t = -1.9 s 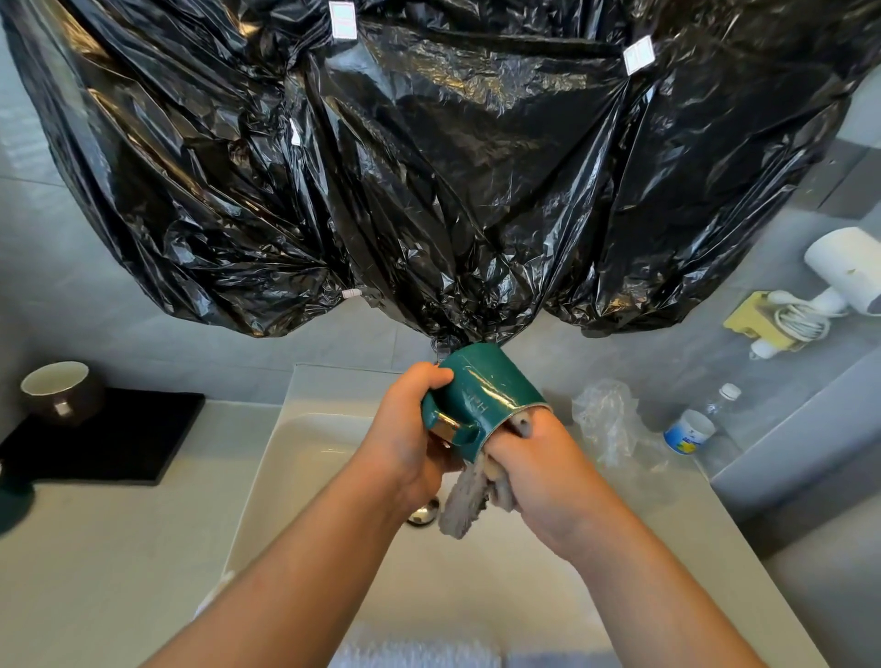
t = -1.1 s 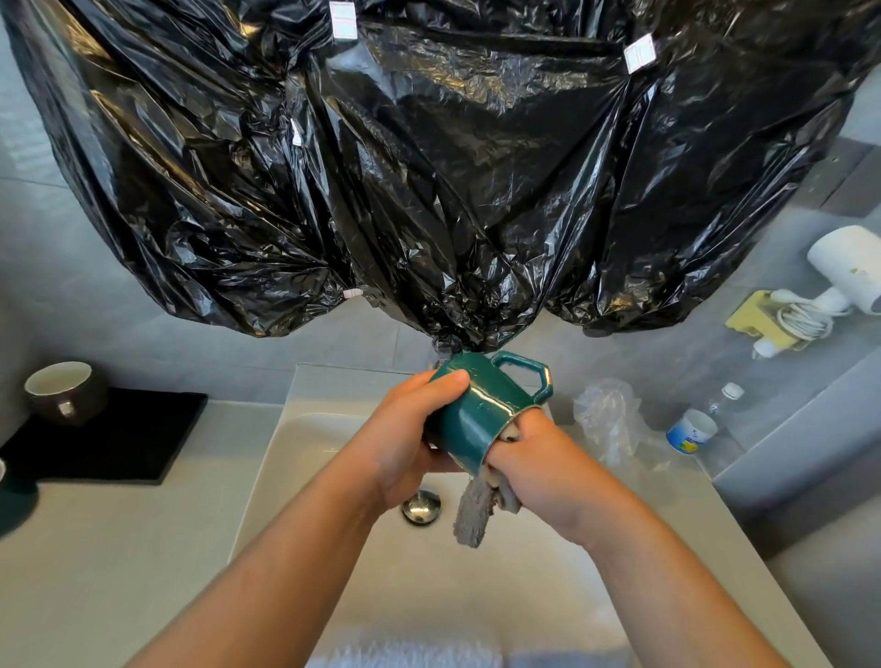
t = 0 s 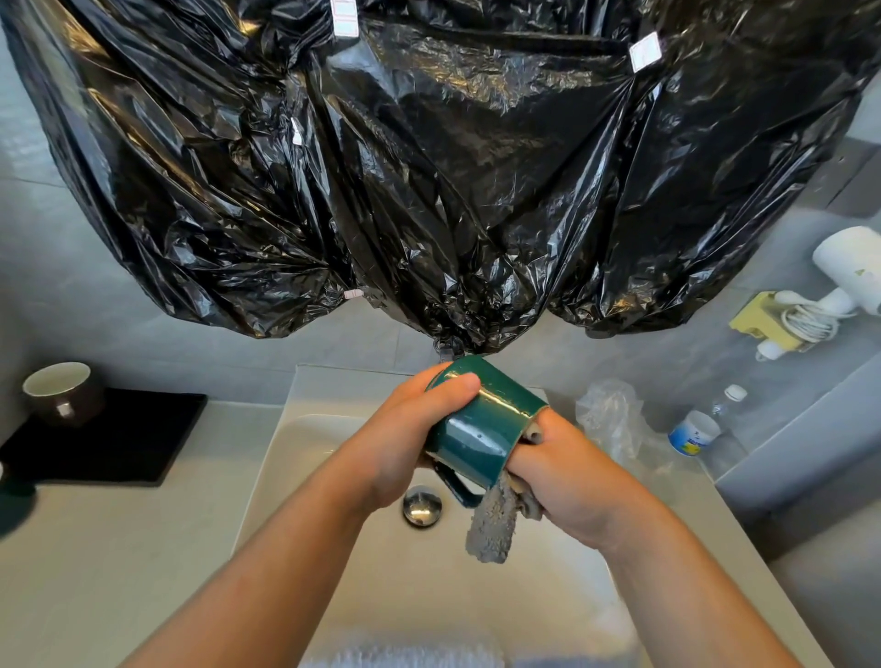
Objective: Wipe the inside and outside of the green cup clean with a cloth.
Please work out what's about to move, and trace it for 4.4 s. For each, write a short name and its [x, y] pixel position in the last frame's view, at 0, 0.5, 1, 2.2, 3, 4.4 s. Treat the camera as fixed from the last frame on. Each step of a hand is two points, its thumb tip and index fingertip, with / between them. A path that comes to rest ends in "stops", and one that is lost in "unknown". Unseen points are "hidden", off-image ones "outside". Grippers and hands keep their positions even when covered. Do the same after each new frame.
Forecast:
tall green mug: [482, 417] [466, 427] [469, 434] [458, 403] [458, 433] [440, 401]
gray cloth: [498, 512] [488, 520] [505, 516] [530, 402] [521, 388] [459, 401]
left hand: [490, 391]/[493, 390] [482, 405]/[483, 414] [480, 401]/[483, 411] [436, 373]/[469, 377] [450, 374]/[424, 401] [428, 369]/[454, 376]
right hand: [465, 432]/[453, 431] [460, 450]/[455, 456] [463, 446]/[435, 420] [474, 449]/[478, 403] [508, 408]/[502, 382] [457, 417]/[450, 369]

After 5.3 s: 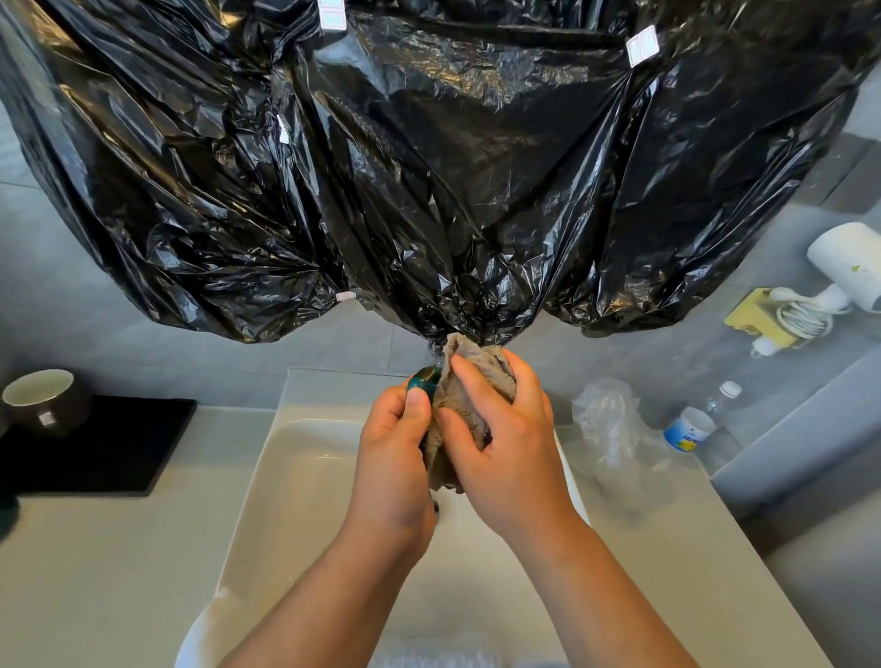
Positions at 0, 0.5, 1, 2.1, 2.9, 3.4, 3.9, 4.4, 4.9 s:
tall green mug: [434, 413] [463, 420] [472, 424] [480, 417] [478, 411] [465, 428] [466, 430] [464, 434] [458, 434]
gray cloth: [465, 399] [500, 434] [516, 427] [526, 414] [532, 424] [502, 420] [508, 428] [509, 419] [502, 414]
left hand: [416, 388]/[440, 405] [419, 391]/[451, 398] [416, 396]/[456, 406] [409, 384]/[438, 411] [426, 371]/[435, 386] [441, 368]/[459, 389] [471, 394]/[469, 398] [478, 422]/[449, 398] [484, 421]/[440, 391]
right hand: [443, 409]/[449, 354] [512, 401]/[513, 360] [526, 402]/[519, 359] [536, 397]/[528, 343] [539, 388]/[526, 352] [514, 407]/[513, 356] [516, 405]/[496, 361] [515, 380]/[482, 383] [513, 396]/[479, 386]

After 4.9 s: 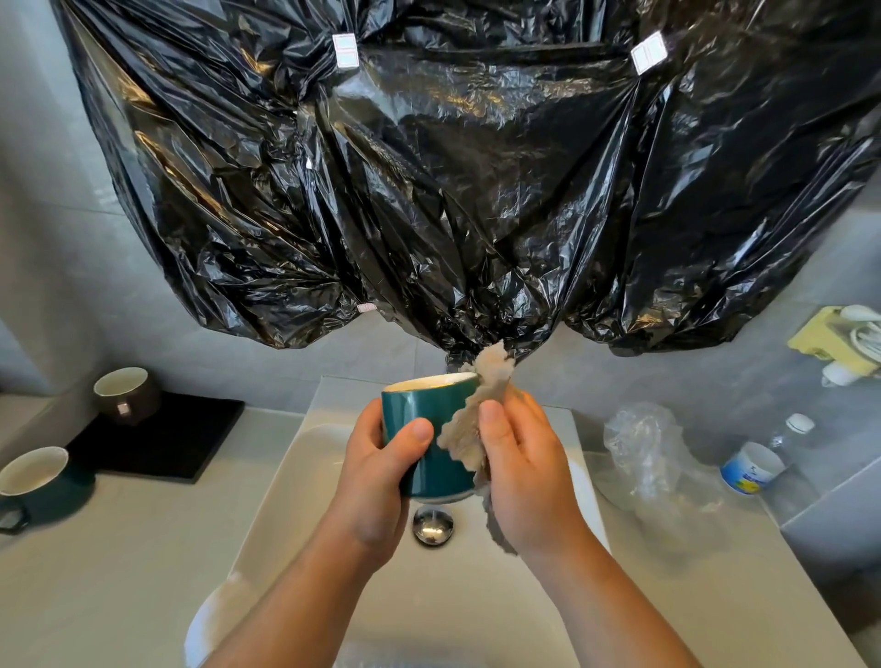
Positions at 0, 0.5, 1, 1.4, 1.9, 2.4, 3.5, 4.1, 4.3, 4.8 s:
tall green mug: [434, 438] [431, 440] [412, 428] [405, 429] [419, 452] [434, 442] [433, 427] [430, 409] stops
gray cloth: [475, 420] [479, 427] [469, 460] [465, 462] [495, 454] [507, 481] [493, 449] [483, 487] [468, 479] [472, 468]
left hand: [446, 423]/[430, 397] [463, 446]/[436, 397] [437, 457]/[414, 380] [430, 434]/[408, 379] [417, 428]/[438, 398] [420, 405]/[434, 399] [419, 396]/[407, 385] [427, 388]/[411, 368] [418, 382]/[403, 368] [433, 385]/[411, 368]
right hand: [486, 402]/[455, 391] [486, 408]/[479, 385] [459, 416]/[432, 397] [464, 425]/[435, 399] [477, 389]/[461, 398] [498, 429]/[481, 427] [488, 396]/[473, 398] [492, 405]/[456, 437] [486, 425]/[471, 467] [495, 416]/[467, 433]

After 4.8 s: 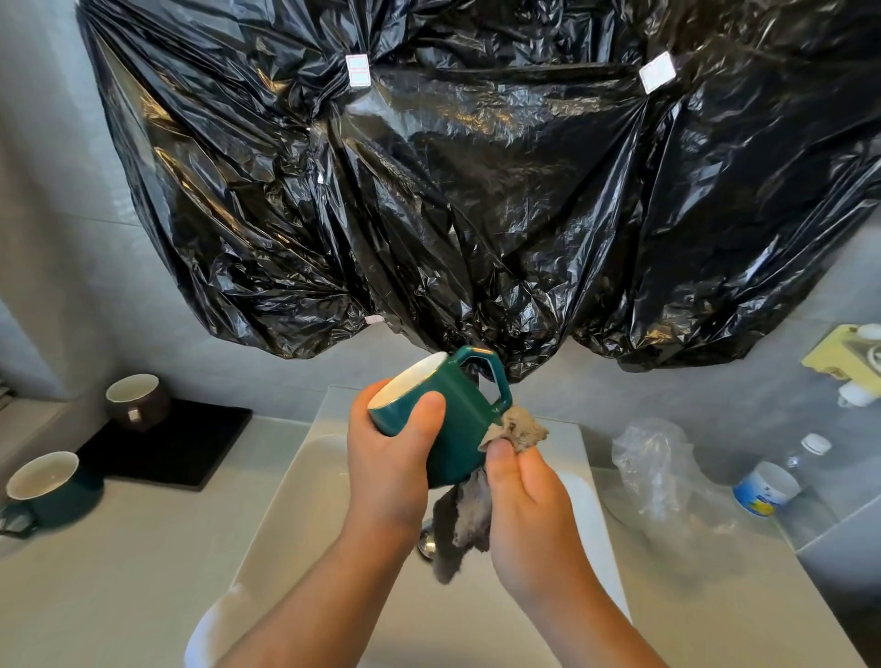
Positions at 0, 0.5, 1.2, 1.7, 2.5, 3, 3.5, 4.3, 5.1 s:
tall green mug: [435, 420] [450, 456] [450, 474] [455, 464] [458, 469] [465, 464] [429, 441] [448, 429] [438, 442]
gray cloth: [476, 485] [526, 528] [530, 493] [515, 439] [508, 429] [524, 430] [489, 432] [493, 435] [485, 426]
left hand: [438, 401]/[416, 383] [467, 452]/[435, 399] [451, 435]/[444, 425] [442, 410]/[471, 422] [456, 423]/[481, 434] [467, 413]/[483, 428] [440, 400]/[415, 405] [444, 405]/[441, 408] [422, 418]/[437, 407]
right hand: [500, 433]/[472, 449] [510, 428]/[506, 445] [492, 412]/[502, 436] [514, 432]/[510, 381] [516, 414]/[490, 405] [530, 407]/[518, 436] [481, 463]/[476, 405] [501, 420]/[508, 355] [502, 432]/[475, 379]

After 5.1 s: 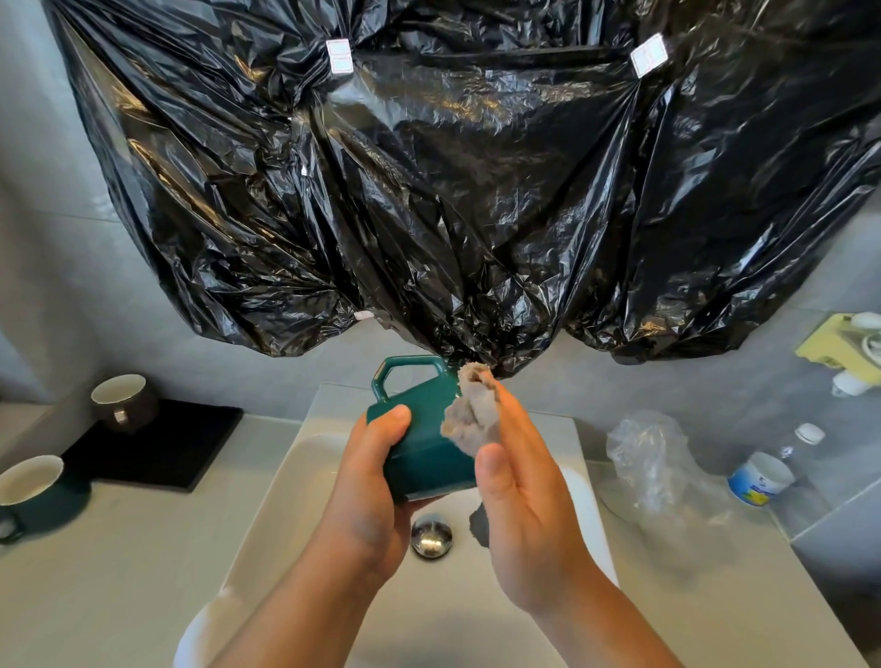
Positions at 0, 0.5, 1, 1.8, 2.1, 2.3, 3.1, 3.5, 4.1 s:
gray cloth: [474, 424] [465, 445] [469, 450] [472, 431] [478, 426] [477, 436] [481, 490] [492, 409] [501, 416]
left hand: [409, 416]/[427, 404] [421, 429]/[442, 423] [416, 418]/[450, 413] [392, 415]/[449, 403] [400, 396]/[450, 394] [399, 392]/[443, 399] [403, 394]/[443, 401] [408, 407]/[425, 410] [429, 431]/[424, 406]
right hand: [490, 431]/[463, 376] [474, 423]/[457, 381] [480, 431]/[465, 383] [481, 417]/[472, 379] [473, 425]/[483, 372] [464, 449]/[481, 385] [486, 430]/[493, 374] [509, 392]/[521, 393] [500, 423]/[491, 396]

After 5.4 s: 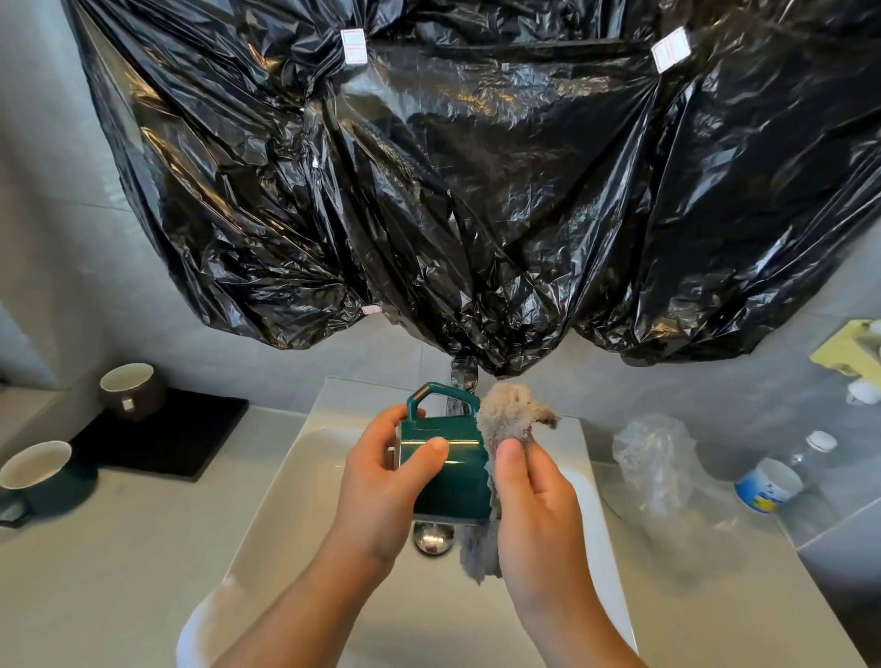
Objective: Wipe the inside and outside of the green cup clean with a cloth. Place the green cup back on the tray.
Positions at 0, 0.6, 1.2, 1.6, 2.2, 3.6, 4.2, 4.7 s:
tall green mug: [445, 468] [460, 466] [461, 428] [457, 434] [457, 436] [256, 465] [245, 432] [235, 434]
gray cloth: [501, 443] [504, 414] [518, 465] [526, 422] [524, 441] [371, 378] [350, 396] [332, 383]
left hand: [446, 450]/[445, 414] [453, 433]/[460, 408] [462, 428]/[449, 415] [476, 466]/[450, 405] [480, 462]/[452, 403] [261, 481]/[256, 438] [251, 441]/[250, 410] [239, 446]/[236, 407]
right hand: [504, 432]/[466, 438] [498, 403]/[476, 396] [518, 398]/[513, 411] [513, 412]/[500, 402] [519, 406]/[525, 429] [381, 390]/[369, 381] [354, 407]/[358, 392] [291, 405]/[275, 416]

